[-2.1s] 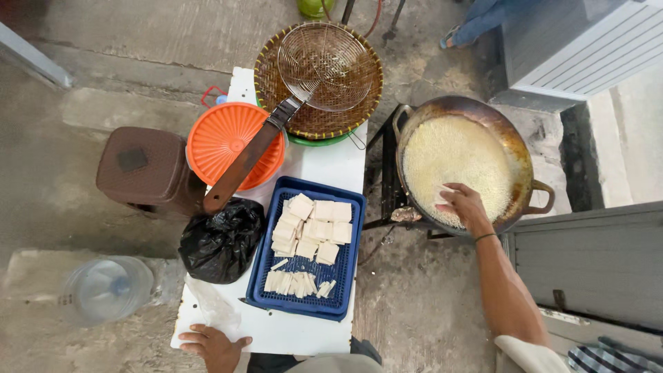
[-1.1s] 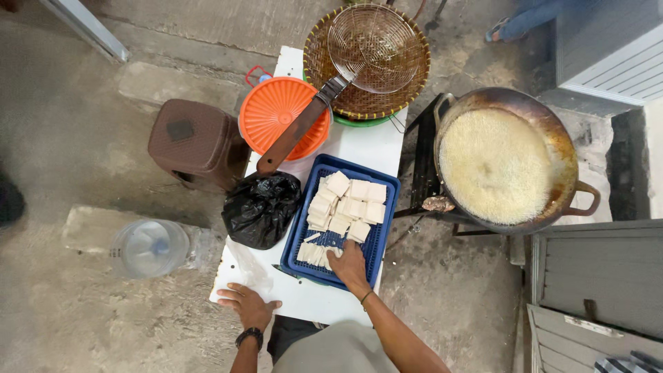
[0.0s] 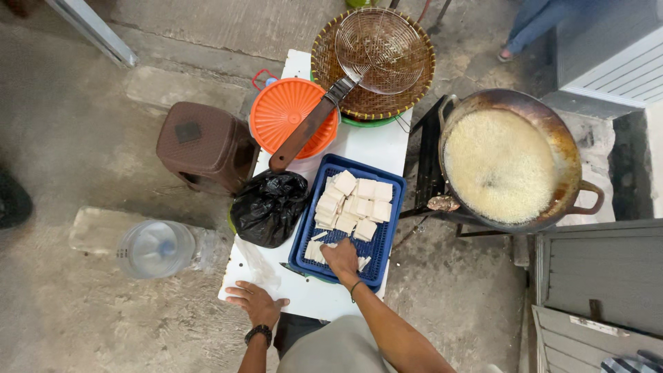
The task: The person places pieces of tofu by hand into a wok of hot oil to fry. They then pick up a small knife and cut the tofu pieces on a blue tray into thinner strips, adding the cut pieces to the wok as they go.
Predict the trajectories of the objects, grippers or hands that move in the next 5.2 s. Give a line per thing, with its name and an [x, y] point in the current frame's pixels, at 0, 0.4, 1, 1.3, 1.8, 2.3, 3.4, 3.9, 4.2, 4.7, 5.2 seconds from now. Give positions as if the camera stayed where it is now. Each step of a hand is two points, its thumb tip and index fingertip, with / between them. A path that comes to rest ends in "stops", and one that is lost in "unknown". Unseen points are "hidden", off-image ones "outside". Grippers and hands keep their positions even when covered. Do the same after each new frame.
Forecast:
large handful of tofu strips: [325, 253] [322, 248] [322, 251] [321, 252] [339, 256] [362, 244] [504, 202] [485, 186] hidden hidden hidden
left hand: [290, 298]/[235, 283] [288, 299]/[232, 282] [290, 299]/[234, 283] [290, 299]/[234, 283] [289, 298]/[233, 283] [283, 306]/[232, 284] [272, 313]/[215, 290] [277, 306]/[219, 288] [282, 305]/[228, 284] [287, 299]/[231, 283] [287, 299]/[232, 280]
right hand: [321, 247]/[339, 244] [313, 251]/[331, 244] [313, 252]/[330, 244] [310, 255]/[328, 245] [326, 249]/[330, 245] [359, 225]/[355, 225] [495, 192]/[500, 185] [517, 180]/[514, 176] [505, 177]/[505, 174] [308, 246]/[319, 239] [304, 252]/[309, 236]

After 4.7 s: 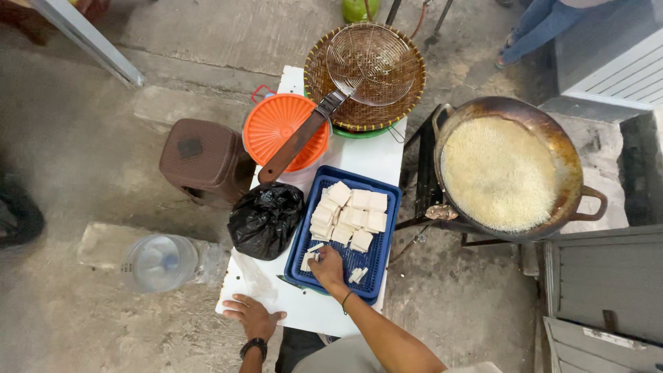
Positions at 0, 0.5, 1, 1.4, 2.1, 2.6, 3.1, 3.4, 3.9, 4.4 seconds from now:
small bunch of tofu strips: [308, 262] [308, 258] [306, 257] [308, 258] [310, 262] [402, 226] [472, 189] hidden hidden hidden
right hand: [308, 258]/[318, 250] [304, 263]/[309, 248] [305, 263]/[309, 250] [308, 261]/[310, 251] [309, 267]/[307, 259] [408, 227]/[404, 219] [481, 179]/[486, 170] [446, 195]/[448, 194] [325, 259]/[315, 248] [339, 259]/[334, 256]

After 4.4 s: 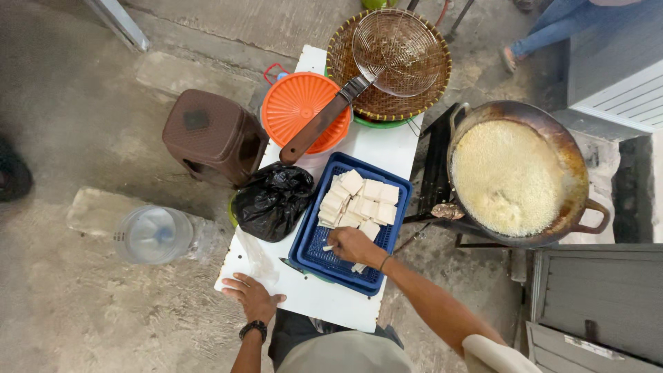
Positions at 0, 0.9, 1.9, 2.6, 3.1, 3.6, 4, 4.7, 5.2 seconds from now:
blue perforated plastic basket: [352, 222] [352, 222] [352, 222] [352, 222] [352, 222] [352, 222] [352, 222] [352, 222] [350, 243]
solid blue plastic tray: [350, 225] [350, 225] [350, 225] [350, 225] [350, 225] [350, 225] [350, 225] [350, 225] [349, 247]
few thin tofu strips: [358, 267] [356, 267] [349, 262] [344, 259] [339, 255] [452, 195] hidden hidden hidden
left hand: [286, 295]/[233, 276] [285, 293]/[231, 274] [283, 295]/[229, 275] [281, 297]/[227, 274] [280, 297]/[227, 273] [279, 298]/[224, 275] [279, 297]/[221, 274] [301, 284]/[285, 281] [314, 267]/[293, 254]
right hand: [339, 247]/[334, 244] [363, 267]/[349, 255] [355, 263]/[347, 254] [348, 266]/[342, 253] [334, 255]/[333, 249] [455, 188]/[448, 189] [476, 177]/[483, 179] [395, 221]/[392, 226] [387, 266]/[381, 270]

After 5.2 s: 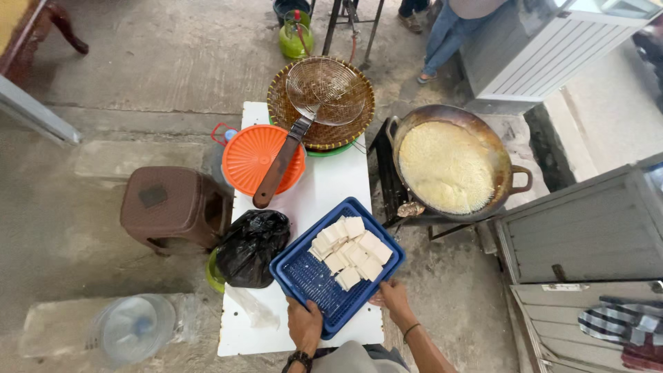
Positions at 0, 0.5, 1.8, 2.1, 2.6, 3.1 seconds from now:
blue perforated plastic basket: [338, 265] [339, 266] [334, 253] [333, 256] [333, 248] [333, 248]
red plaid cloth: [642, 354] [642, 354] [642, 354] [642, 354] [642, 354] outside
left hand: [310, 301]/[286, 297] [299, 291]/[277, 278] [295, 223]/[300, 205] [291, 230]/[295, 205] [319, 254]/[305, 232] [524, 331]/[502, 305]
right hand: [377, 277]/[373, 282] [404, 241]/[398, 241] [443, 337]/[438, 342] outside outside [633, 341]/[646, 360]

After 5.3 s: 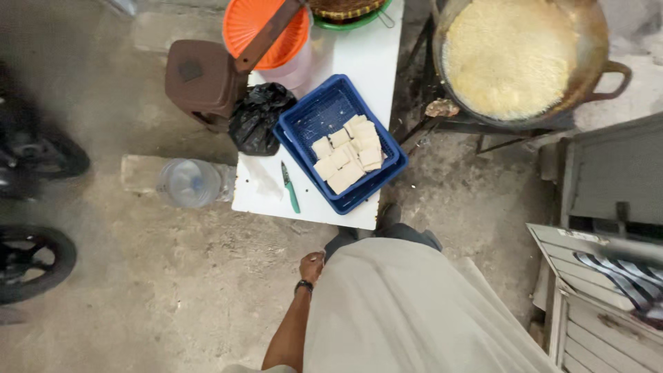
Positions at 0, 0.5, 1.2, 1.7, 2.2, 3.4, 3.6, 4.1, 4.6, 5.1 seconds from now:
small knife with green handle: [290, 188] [290, 188] [290, 188] [292, 183] [414, 144] [413, 185] [412, 182] [363, 154] [338, 149] [330, 146]
square tofu slab: [325, 168] [325, 168] [325, 168] [325, 168] [325, 168] [325, 168] [318, 162] [322, 153] [316, 134] [317, 134]
left hand: [325, 246]/[324, 252] [327, 243]/[326, 243] [286, 209]/[282, 211] [312, 207]/[307, 207] [315, 177]/[310, 175] [330, 180]/[330, 165] [328, 182]/[328, 169] [331, 161]/[323, 159] [331, 139]/[338, 128] [332, 140]/[341, 128]

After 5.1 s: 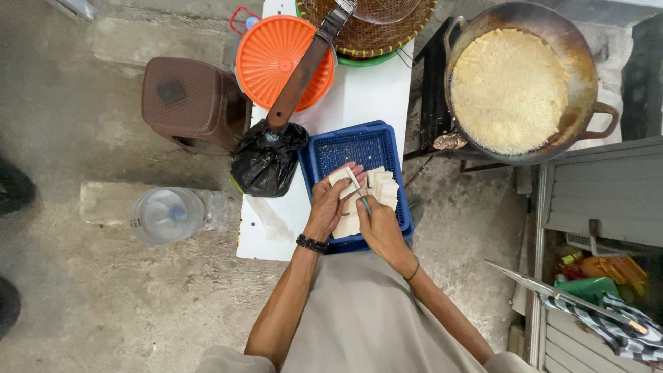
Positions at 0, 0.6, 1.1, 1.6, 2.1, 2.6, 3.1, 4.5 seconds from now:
small knife with green handle: [362, 197] [360, 191] [358, 195] [358, 168] [353, 171] [343, 186] [350, 188] [352, 177]
square tofu slab: [343, 181] [339, 181] [334, 180] [332, 178] [313, 177] [323, 176] [320, 178] [316, 172]
single thin tofu strip: hidden hidden [351, 180] [346, 174] [323, 156] stops
single thin tofu strip: hidden hidden hidden hidden hidden hidden [335, 175] [333, 156]
left hand: [347, 179]/[354, 164] [350, 180]/[352, 169] [348, 181]/[348, 171] [341, 180]/[338, 169] [320, 175]/[321, 166] [331, 177]/[337, 165] [333, 177]/[333, 165] [322, 172]/[324, 161]
right hand: [359, 202]/[361, 204] [358, 201]/[351, 211] [356, 202]/[354, 209] [345, 180]/[349, 176] [343, 176]/[348, 169] [343, 197]/[346, 197] [347, 194]/[343, 200] [346, 178]/[347, 181]

